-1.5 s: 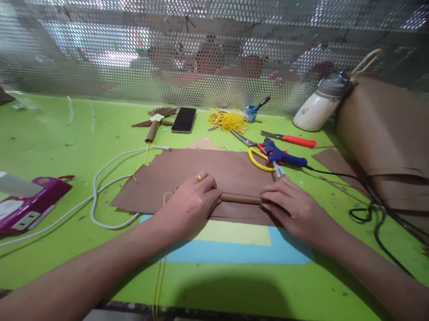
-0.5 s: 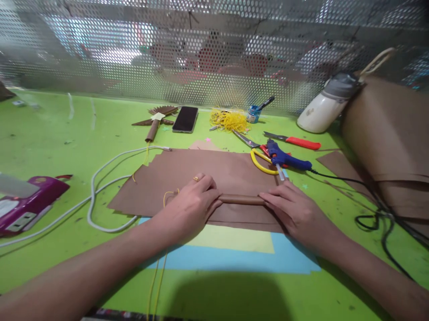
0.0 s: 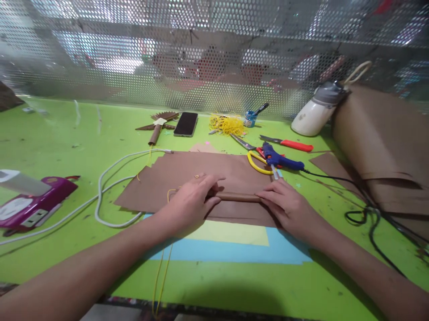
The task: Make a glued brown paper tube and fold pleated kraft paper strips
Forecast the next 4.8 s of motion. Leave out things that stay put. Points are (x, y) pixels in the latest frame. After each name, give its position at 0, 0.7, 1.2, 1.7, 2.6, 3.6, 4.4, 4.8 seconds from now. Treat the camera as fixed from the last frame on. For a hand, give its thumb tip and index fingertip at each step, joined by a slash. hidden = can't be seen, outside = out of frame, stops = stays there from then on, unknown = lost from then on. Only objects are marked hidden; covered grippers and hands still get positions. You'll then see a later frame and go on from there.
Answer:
left hand: (217, 198)/(225, 183) (215, 197)/(224, 185) (216, 192)/(223, 183) (217, 197)/(218, 193) (210, 197)/(220, 191) (217, 192)/(220, 193) (216, 194)/(217, 195) (212, 192)/(210, 194)
right hand: (264, 200)/(254, 198) (264, 200)/(256, 200) (261, 205)/(251, 200) (259, 202)/(251, 199) (254, 201)/(251, 201) (254, 196)/(252, 199) (256, 198)/(250, 198) (250, 197)/(249, 200)

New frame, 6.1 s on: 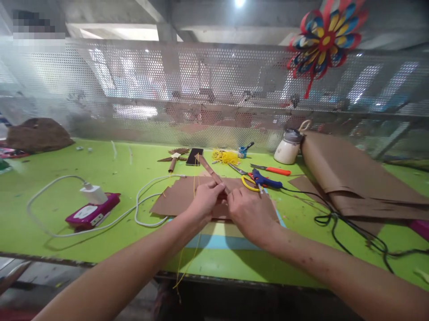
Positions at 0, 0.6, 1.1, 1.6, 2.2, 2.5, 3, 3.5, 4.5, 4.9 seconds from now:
brown paper tube with yellow string: (217, 179) (218, 185) (223, 185) (223, 185) (221, 186) (222, 189) (219, 190) (218, 193) (221, 199) (222, 201)
left hand: (228, 184)/(227, 189) (221, 182)/(219, 185) (225, 183)/(227, 185) (226, 183)/(227, 183) (223, 184)/(225, 185) (221, 183)/(224, 185) (217, 183)/(220, 185) (217, 183)/(219, 186) (223, 186)/(224, 190) (226, 188)/(225, 193)
right hand: (237, 202)/(233, 203) (232, 203)/(236, 203) (225, 208)/(231, 215) (226, 206)/(230, 218) (223, 208)/(225, 222) (223, 210)/(222, 224) (236, 205)/(234, 208) (259, 183)/(255, 181) (265, 181)/(266, 177) (265, 185)/(262, 199)

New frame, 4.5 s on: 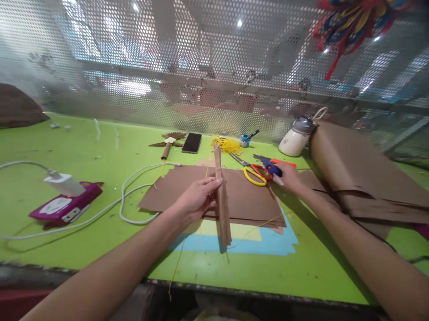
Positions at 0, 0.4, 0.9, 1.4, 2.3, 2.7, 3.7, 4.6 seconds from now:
brown paper tube with yellow string: (221, 196) (223, 199) (227, 202) (228, 202) (229, 204) (229, 203) (229, 201) (229, 199)
blue hot glue gun: (271, 167) (274, 179) (274, 181) (274, 184) (276, 185) (277, 182) (282, 180) (277, 181)
left hand: (225, 181)/(225, 185) (228, 184)/(226, 189) (234, 188)/(234, 194) stops
right hand: (269, 174)/(270, 170) (277, 184)/(270, 199) (275, 187)/(271, 205) stops

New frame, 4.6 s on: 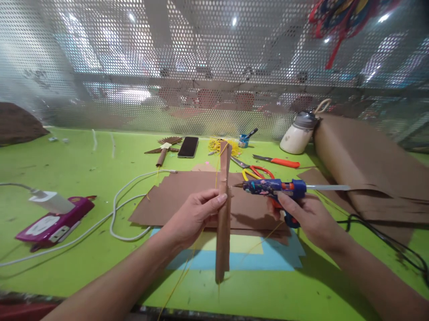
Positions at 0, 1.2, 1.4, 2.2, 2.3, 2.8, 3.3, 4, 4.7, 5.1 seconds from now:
blue hot glue gun: (276, 189) (275, 197) (276, 196) (278, 195) (276, 193) (273, 206) (275, 196) (272, 201) (271, 200) (272, 206)
left hand: (228, 198)/(230, 204) (227, 196)/(230, 200) (228, 197)/(230, 200) (228, 196)/(231, 201) (229, 197)/(231, 202) (224, 194)/(232, 196) (227, 196)/(232, 201) (226, 194)/(232, 194) stops
right hand: (278, 197)/(275, 216) (276, 205)/(276, 222) (277, 204)/(278, 224) (278, 205)/(278, 223) (278, 202)/(276, 219) (275, 214)/(276, 230) (277, 206)/(277, 223) (274, 209)/(278, 228) (273, 210)/(276, 226) (274, 216)/(276, 231)

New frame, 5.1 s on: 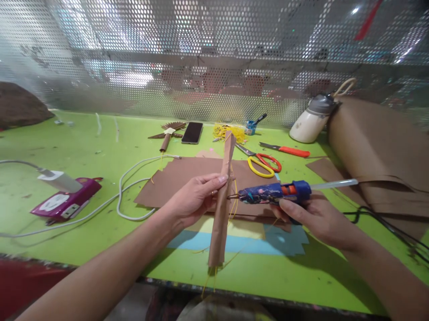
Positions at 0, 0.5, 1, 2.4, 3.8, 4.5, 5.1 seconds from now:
brown paper tube with yellow string: (223, 198) (222, 198) (222, 199) (220, 197) (219, 195) (218, 193) (216, 191)
blue hot glue gun: (276, 193) (276, 193) (276, 191) (273, 196) (273, 204) stops
left hand: (230, 180)/(235, 182) (230, 180)/(233, 184) (229, 180)/(230, 185) (225, 177)/(227, 183) (220, 176)/(226, 178) (218, 173)/(225, 174) (215, 172)/(222, 170)
right hand: (278, 203)/(278, 218) (278, 203)/(278, 217) (277, 200)/(281, 218) (274, 207)/(278, 222) (275, 218)/(279, 230) (275, 212)/(276, 226) (276, 212)/(277, 226)

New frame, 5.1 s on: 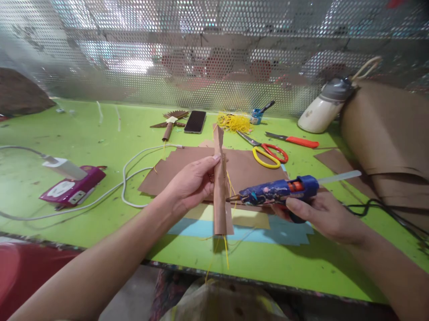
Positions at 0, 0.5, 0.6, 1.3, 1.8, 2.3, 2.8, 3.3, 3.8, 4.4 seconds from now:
blue hot glue gun: (280, 192) (281, 201) (280, 199) (281, 191) (281, 194) (280, 194) (277, 194) (277, 194) (278, 194) (285, 187)
right hand: (283, 202)/(282, 216) (287, 212)/(289, 228) (286, 208)/(287, 224) (285, 203)/(280, 217) (287, 206)/(286, 222) (286, 205)/(282, 220) (285, 203)/(279, 219) (286, 203)/(279, 219) (287, 203)/(282, 221) (293, 195)/(279, 208)

